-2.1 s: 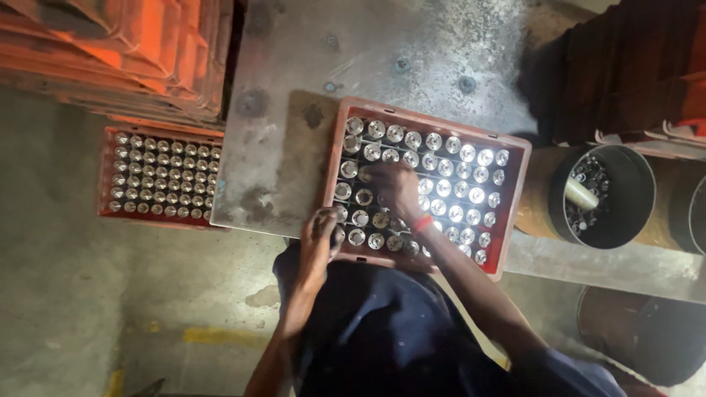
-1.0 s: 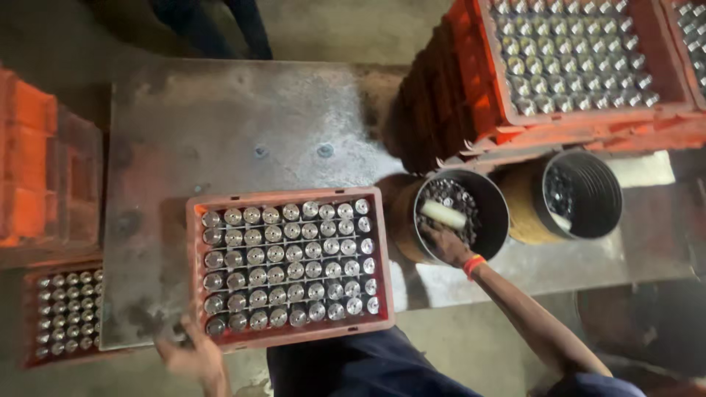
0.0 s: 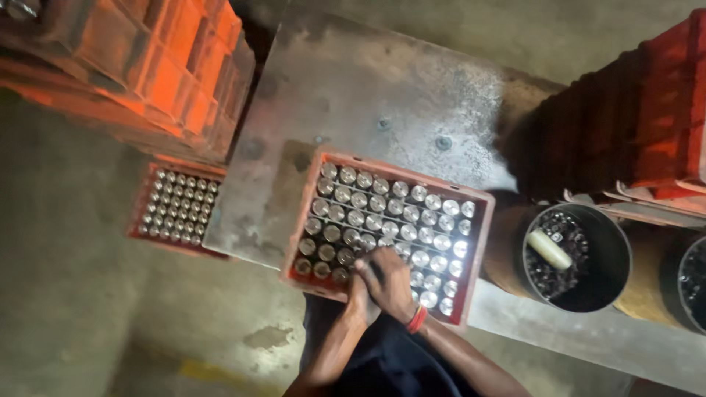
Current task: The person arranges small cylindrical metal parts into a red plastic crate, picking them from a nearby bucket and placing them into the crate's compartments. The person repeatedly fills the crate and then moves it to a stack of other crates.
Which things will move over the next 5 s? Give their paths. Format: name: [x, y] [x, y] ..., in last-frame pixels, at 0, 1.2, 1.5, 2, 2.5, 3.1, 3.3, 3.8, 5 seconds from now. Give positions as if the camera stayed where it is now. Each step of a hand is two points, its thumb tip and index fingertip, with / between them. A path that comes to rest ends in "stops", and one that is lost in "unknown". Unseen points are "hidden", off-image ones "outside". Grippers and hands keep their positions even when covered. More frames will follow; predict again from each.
handful of small dark metal parts: [371, 272] [327, 250] [317, 251] [330, 274] [318, 270] [321, 270] [321, 273] [329, 269] [326, 262]
left hand: [361, 257]/[385, 254] [328, 227]/[337, 228] [317, 232]/[327, 234] [340, 255]/[346, 250] [319, 246]/[324, 248] [322, 249]/[329, 256] [323, 249]/[327, 254] [332, 250]/[345, 251] [326, 241]/[333, 242]
right hand: [360, 262]/[369, 263] [352, 224]/[354, 221] [357, 174]/[359, 168] [341, 265]/[339, 254] [346, 286]/[345, 275] [364, 267]/[367, 259] [347, 275]/[351, 260] [365, 252]/[368, 245] [361, 217]/[364, 211]

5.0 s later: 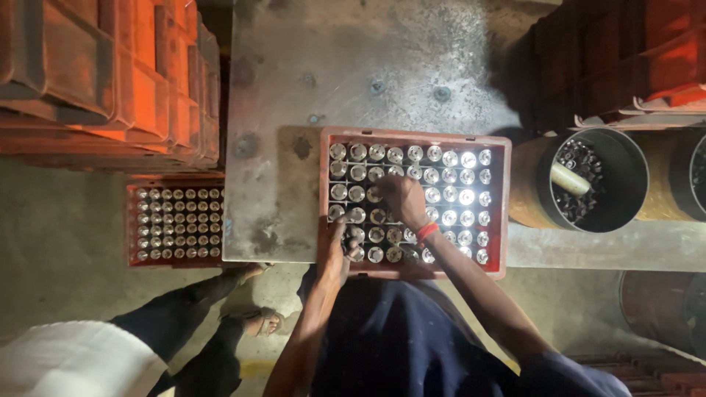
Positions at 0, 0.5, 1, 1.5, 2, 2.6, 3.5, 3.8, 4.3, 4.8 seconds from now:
handful of small dark metal parts: [349, 241] [360, 231] [350, 236] [357, 229] [346, 232] [355, 250] [355, 251] [374, 243] [363, 241] [366, 232]
left hand: [343, 221]/[350, 220] [358, 213]/[362, 206] [345, 214]/[355, 214] [351, 206]/[354, 207] [344, 216]/[348, 203] [352, 231]/[360, 234] [352, 229]/[362, 231] [376, 232]/[376, 223] [361, 219]/[366, 223] [360, 215]/[364, 212]
right hand: [373, 189]/[373, 182] [373, 200]/[368, 195] [373, 167]/[376, 164] [366, 195]/[366, 189] [376, 147]/[378, 142] [396, 266]/[389, 255] [389, 233]/[386, 227] [385, 236]/[381, 229] [387, 213]/[389, 204] [393, 193]/[394, 188]

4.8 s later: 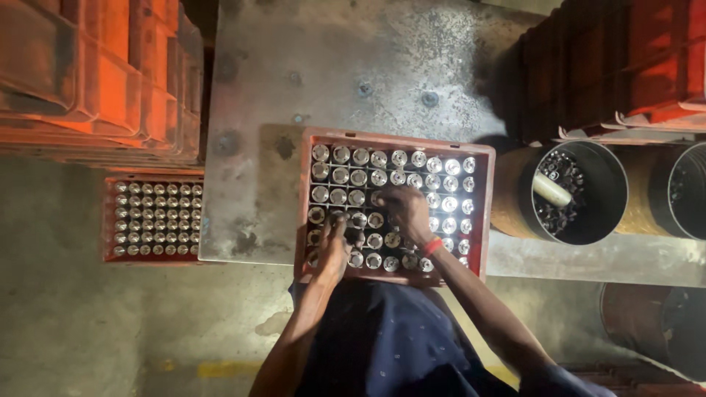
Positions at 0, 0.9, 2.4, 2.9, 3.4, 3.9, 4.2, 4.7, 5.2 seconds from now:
handful of small dark metal parts: [350, 235] [348, 232] [379, 244] [350, 266] [394, 241] [372, 255] [360, 254] [365, 254] [391, 258]
left hand: [344, 218]/[348, 215] [345, 209]/[349, 205] [378, 229]/[379, 227] [343, 250]/[342, 246] [374, 231]/[389, 227] [361, 236]/[374, 240] [349, 233]/[362, 236] [357, 235]/[362, 233] [392, 246]/[389, 240]
right hand: [378, 196]/[379, 191] [376, 168]/[381, 162] [506, 195]/[496, 188] [518, 179]/[522, 174] [425, 207]/[414, 216] [388, 239]/[388, 230] [400, 273]/[394, 259] [380, 263]/[378, 251] [403, 249]/[401, 240]

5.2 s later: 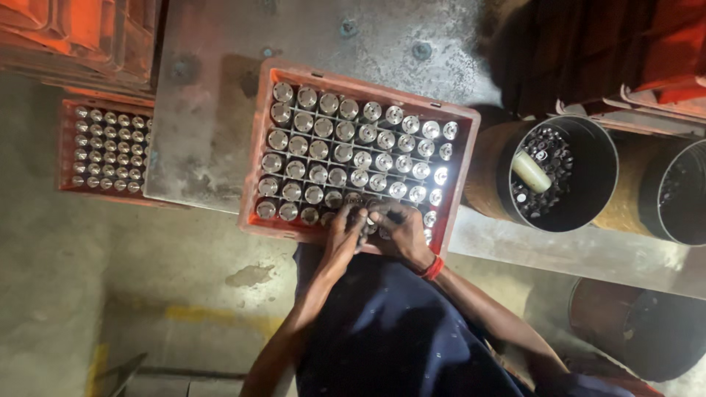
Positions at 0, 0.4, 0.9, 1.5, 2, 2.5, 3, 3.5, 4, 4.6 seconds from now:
handful of small dark metal parts: [359, 224] [355, 233] [345, 226] [363, 231] [381, 239] [370, 232] [375, 229] [370, 236] [323, 221] [350, 220]
left hand: [361, 212]/[360, 205] [363, 216]/[362, 220] [353, 207]/[357, 209] [355, 210]/[366, 215] [390, 219]/[393, 229] [372, 209]/[381, 214] [368, 211]/[380, 213] [370, 214]/[376, 215] [326, 201]/[329, 200] [353, 199]/[360, 196]
right hand: [371, 216]/[371, 207] [368, 229]/[370, 218] [376, 226]/[379, 216] [390, 232]/[390, 224] [407, 225]/[408, 217] [403, 227]/[406, 218] [426, 243]/[430, 236] [431, 235]/[431, 229] [374, 206]/[385, 196] [369, 205]/[368, 198]

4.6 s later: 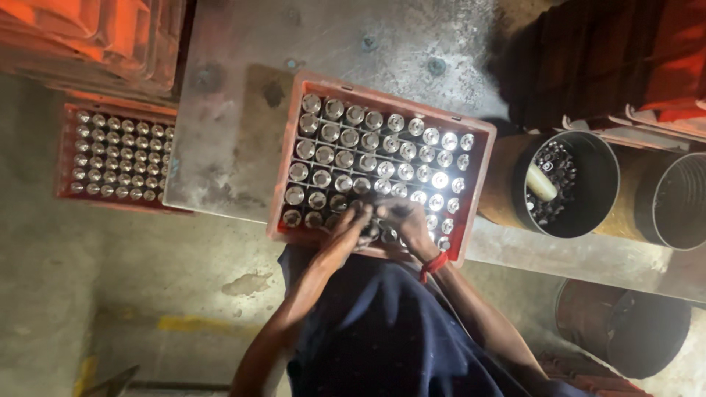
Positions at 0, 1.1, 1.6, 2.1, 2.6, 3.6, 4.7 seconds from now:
handful of small dark metal parts: [362, 227] [345, 211] [335, 213] [338, 213] [353, 201] [365, 213] [356, 231]
left hand: [365, 207]/[371, 204] [334, 190]/[346, 189] [322, 193]/[335, 202] [333, 193]/[334, 190] [359, 185]/[359, 169] [369, 197]/[371, 195] [350, 220]/[353, 214]
right hand: [380, 212]/[379, 205] [391, 173]/[388, 165] [363, 178]/[361, 159] [405, 151]/[408, 143] [386, 148]/[386, 148] [376, 202]/[371, 196] [396, 219]/[394, 209]

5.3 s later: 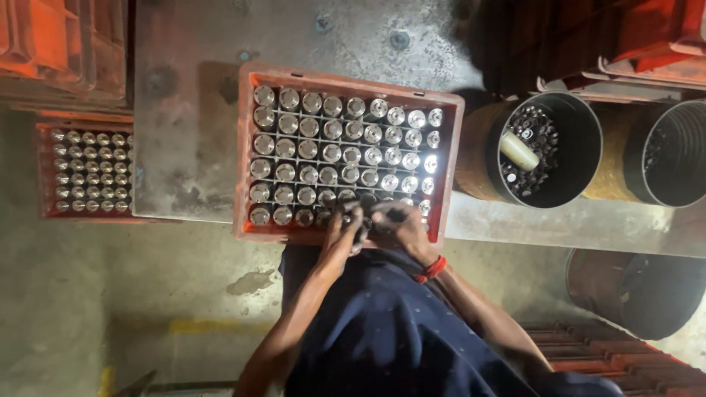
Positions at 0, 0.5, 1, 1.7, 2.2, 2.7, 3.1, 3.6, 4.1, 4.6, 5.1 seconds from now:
handful of small dark metal parts: [357, 229] [343, 226] [374, 217] [349, 240] [375, 204] [336, 200] [340, 193] [339, 205] [321, 202] [311, 206] [308, 208]
left hand: [358, 210]/[363, 205] [344, 206]/[344, 210] [373, 199]/[377, 198] [343, 223]/[348, 218] [356, 197]/[369, 197] [334, 175]/[341, 183] [334, 174]/[347, 178] [339, 181]/[351, 181] [310, 184]/[321, 194] [300, 191]/[314, 196] [297, 193]/[308, 193]
right hand: [377, 215]/[375, 209] [381, 211]/[379, 200] [468, 181]/[465, 176] [492, 165]/[489, 155] [402, 173]/[397, 174] [381, 167]/[387, 158] [373, 155]/[376, 149] [379, 155]/[381, 146] [368, 148]/[370, 138] [351, 183]/[346, 170] [356, 179]/[341, 168]

